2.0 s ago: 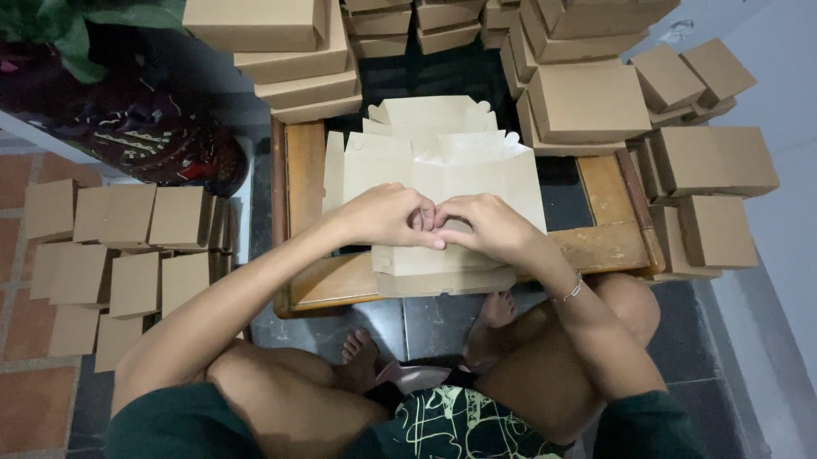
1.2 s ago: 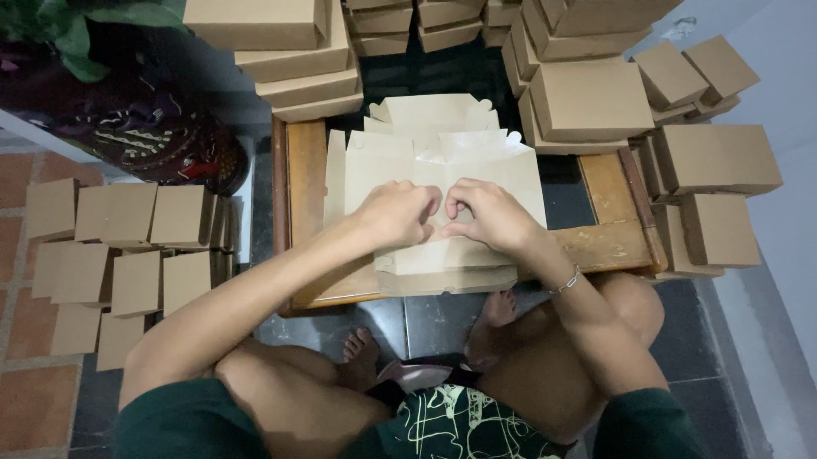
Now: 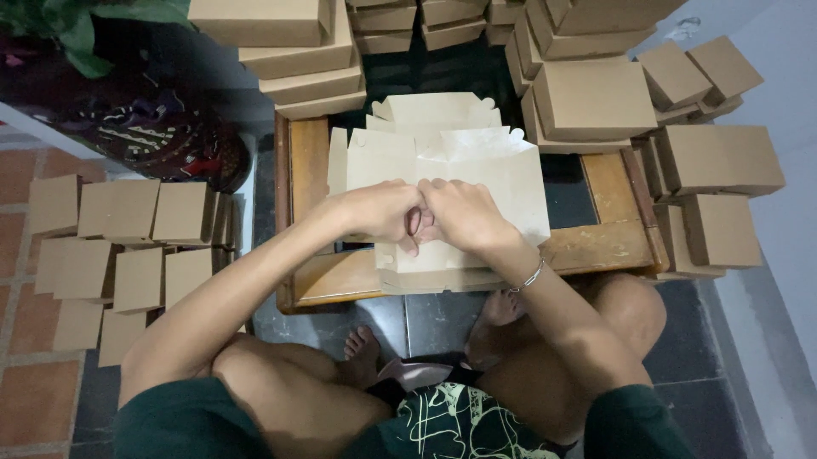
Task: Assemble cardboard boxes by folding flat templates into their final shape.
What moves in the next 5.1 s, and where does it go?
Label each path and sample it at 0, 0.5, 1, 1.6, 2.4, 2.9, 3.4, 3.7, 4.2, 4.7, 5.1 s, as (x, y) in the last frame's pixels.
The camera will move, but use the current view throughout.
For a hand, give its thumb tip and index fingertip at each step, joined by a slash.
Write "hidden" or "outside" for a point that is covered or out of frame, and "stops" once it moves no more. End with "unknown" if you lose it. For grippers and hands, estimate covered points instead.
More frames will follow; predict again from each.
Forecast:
flat cardboard box template: (439, 185) (436, 185) (436, 189) (394, 178) (391, 172) (392, 171) (390, 170) stops
left hand: (417, 259)/(422, 238) (417, 252)/(421, 231) (444, 239)/(430, 228) (406, 236)/(399, 231) (432, 252)/(422, 234) (431, 218)/(425, 226) (428, 216)/(425, 215) (421, 216)/(421, 209) (413, 217)/(402, 195) (408, 209)/(401, 199) (406, 209)/(398, 198)
right hand: (427, 235)/(430, 212) (439, 243)/(454, 207) (462, 250)/(469, 212) (455, 268)/(442, 206) (452, 246)/(446, 229) (455, 216)/(463, 227) (463, 215)/(471, 211) (464, 219)/(469, 197) (450, 227)/(459, 190) (430, 228)/(435, 191) (414, 226)/(415, 183)

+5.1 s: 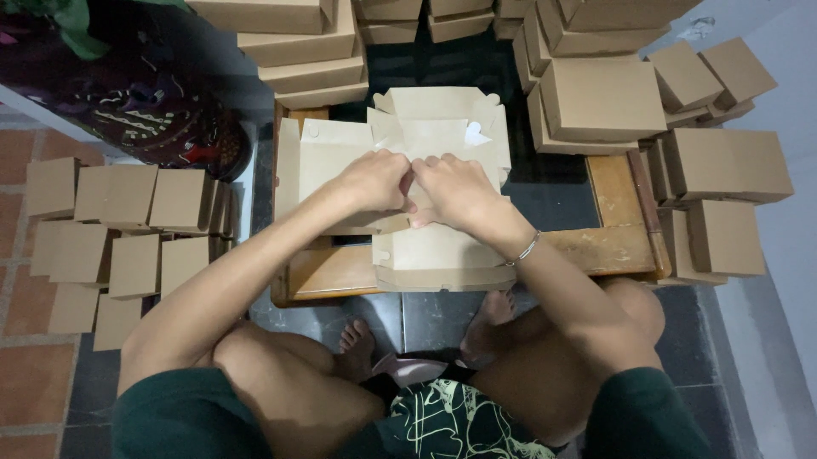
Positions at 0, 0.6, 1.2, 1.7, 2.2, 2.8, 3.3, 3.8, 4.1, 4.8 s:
flat cardboard box template: (389, 167) (390, 170) (388, 171) (390, 171) (354, 177) stops
left hand: (411, 208)/(403, 195) (414, 214)/(401, 198) (452, 224)/(438, 185) (460, 224)/(447, 204) (421, 223)/(417, 206) (452, 224)/(429, 235) (444, 229)/(428, 231) (443, 230)/(433, 223) (439, 233)/(430, 225) (434, 246)/(426, 229)
right hand: (419, 225)/(421, 181) (446, 237)/(465, 192) (453, 210)/(468, 200) (476, 247)/(488, 216) (457, 263)/(454, 233) (451, 238)/(458, 241) (454, 239)/(474, 222) (461, 242)/(474, 215) (464, 243)/(480, 216) (446, 238)/(464, 204)

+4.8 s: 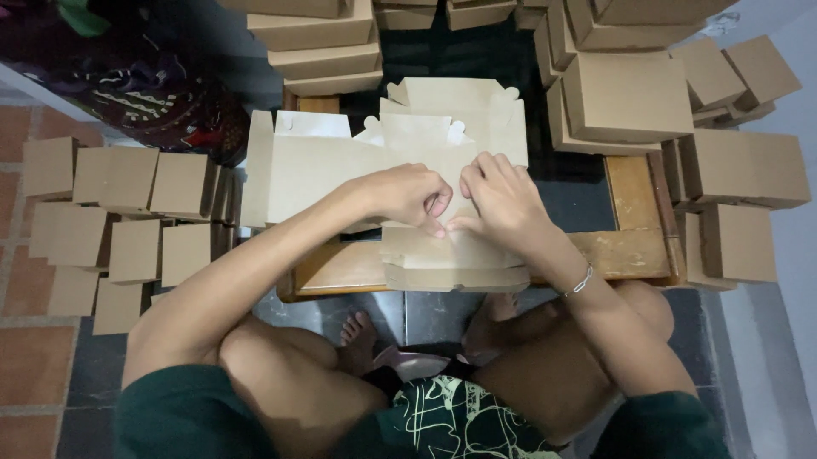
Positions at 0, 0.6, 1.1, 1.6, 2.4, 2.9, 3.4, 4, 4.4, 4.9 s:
flat cardboard box template: (363, 170) (358, 171) (361, 174) (373, 172) (370, 220) (415, 156) (458, 92) (548, 207) (529, 210) (526, 213)
left hand: (441, 238)/(433, 221) (434, 236)/(429, 219) (436, 197)/(429, 194) (443, 181)/(446, 113) (401, 141)/(404, 142) (381, 53)/(374, 42) (375, 53)/(358, 29) (426, 207)/(417, 203) (405, 213)/(386, 206) (419, 280)/(412, 237)
right hand: (453, 231)/(473, 197) (452, 235)/(486, 192) (469, 246)/(501, 208) (475, 264)/(496, 208) (493, 233)/(494, 207) (530, 237)/(480, 233) (560, 172)/(561, 149) (665, 147)/(685, 120) (624, 154)/(661, 119) (462, 256)/(462, 249)

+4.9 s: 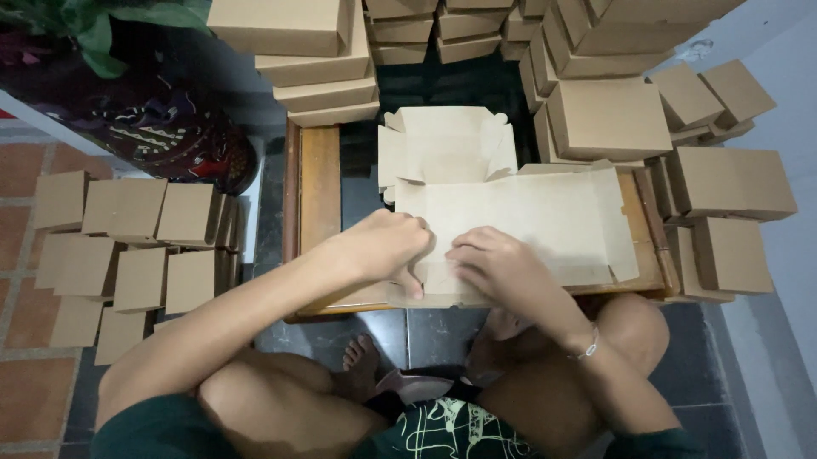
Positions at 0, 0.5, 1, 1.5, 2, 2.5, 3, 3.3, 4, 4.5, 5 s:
flat cardboard box template: (514, 229) (512, 225) (509, 223) (510, 221) (507, 223) (504, 223) (503, 223) (504, 224) (506, 227) (507, 223) (499, 211)
left hand: (416, 297)/(408, 256) (417, 269)/(409, 257) (412, 255)/(411, 250) (407, 248)/(405, 238) (401, 241)/(392, 227) (400, 241)/(391, 224) (400, 242)/(389, 223) (401, 243)/(389, 225) (399, 241)/(386, 222) (412, 188)/(414, 182) (402, 165)/(409, 168)
right hand: (456, 272)/(455, 266) (433, 268)/(436, 262) (434, 263)/(436, 262) (425, 253)/(437, 252) (420, 257)/(436, 250) (401, 259)/(426, 248) (394, 260)/(426, 242) (392, 262)/(424, 246) (428, 256)/(454, 242) (427, 253)/(452, 244) (430, 252)/(446, 238)

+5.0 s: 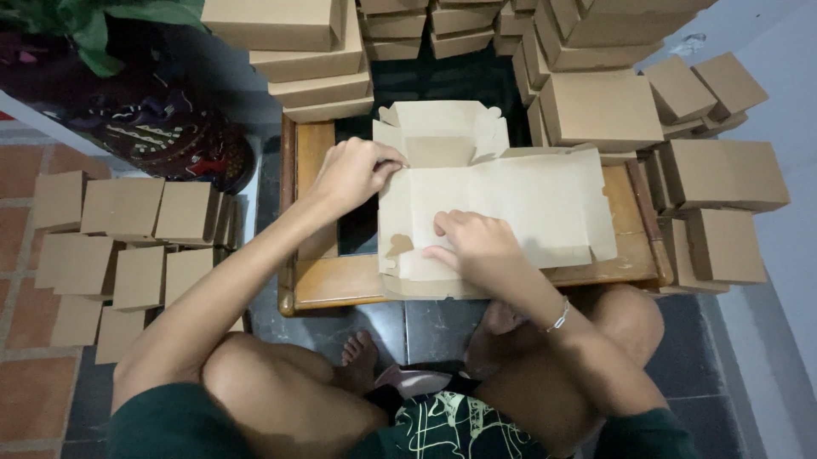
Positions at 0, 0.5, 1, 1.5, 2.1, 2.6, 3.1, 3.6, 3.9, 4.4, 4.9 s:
flat cardboard box template: (495, 210) (464, 211) (462, 211) (462, 212) (461, 212) (461, 211) stops
left hand: (397, 165)/(404, 168) (375, 168)/(378, 172) (412, 221)/(394, 204) (399, 275)/(403, 245) (397, 276)/(406, 237) (391, 279)/(406, 238) (383, 271)/(405, 240) (372, 264)/(392, 241) (378, 269)/(382, 250) (398, 265)/(389, 248) (398, 232)/(388, 228)
right hand: (426, 252)/(443, 238) (435, 290)/(443, 235) (435, 287)/(437, 236) (435, 282)/(433, 243) (433, 280)/(430, 244) (444, 278)/(429, 241) (452, 280)/(429, 243) (457, 275)/(430, 245) (453, 276)/(430, 242) (445, 244)/(438, 246) (447, 224)/(448, 225)

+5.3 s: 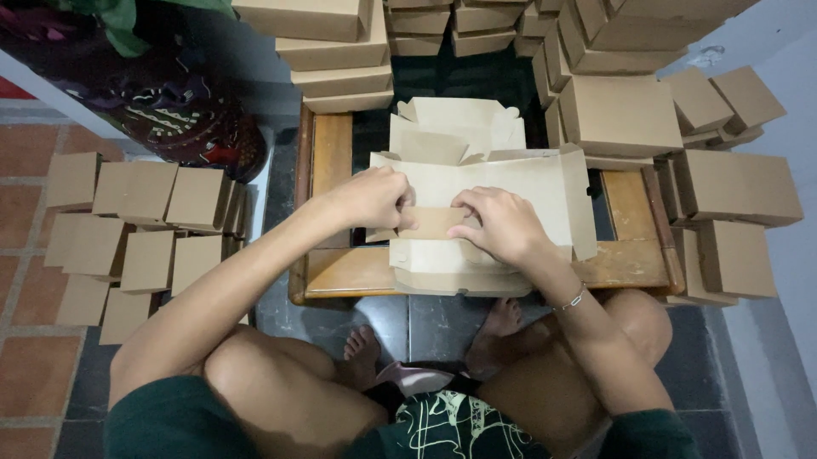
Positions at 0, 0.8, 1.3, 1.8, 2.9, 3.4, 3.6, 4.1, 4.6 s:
flat cardboard box template: (479, 204) (475, 207) (473, 206) (472, 208) (472, 207) (452, 206) (451, 200) (449, 204) (451, 197)
left hand: (413, 230)/(399, 224) (418, 227)/(392, 207) (415, 222)/(392, 206) (412, 225)/(391, 203) (448, 242)/(446, 231) (430, 231)/(428, 228) (453, 236)/(437, 228) (445, 219)/(440, 227) (441, 229)/(440, 225)
right hand: (449, 232)/(457, 210) (434, 240)/(436, 201) (407, 236)/(413, 196) (399, 240)/(412, 195) (467, 286)/(470, 221) (440, 273)/(452, 223) (434, 268)/(451, 222) (454, 245)/(459, 238) (457, 231)/(460, 208)

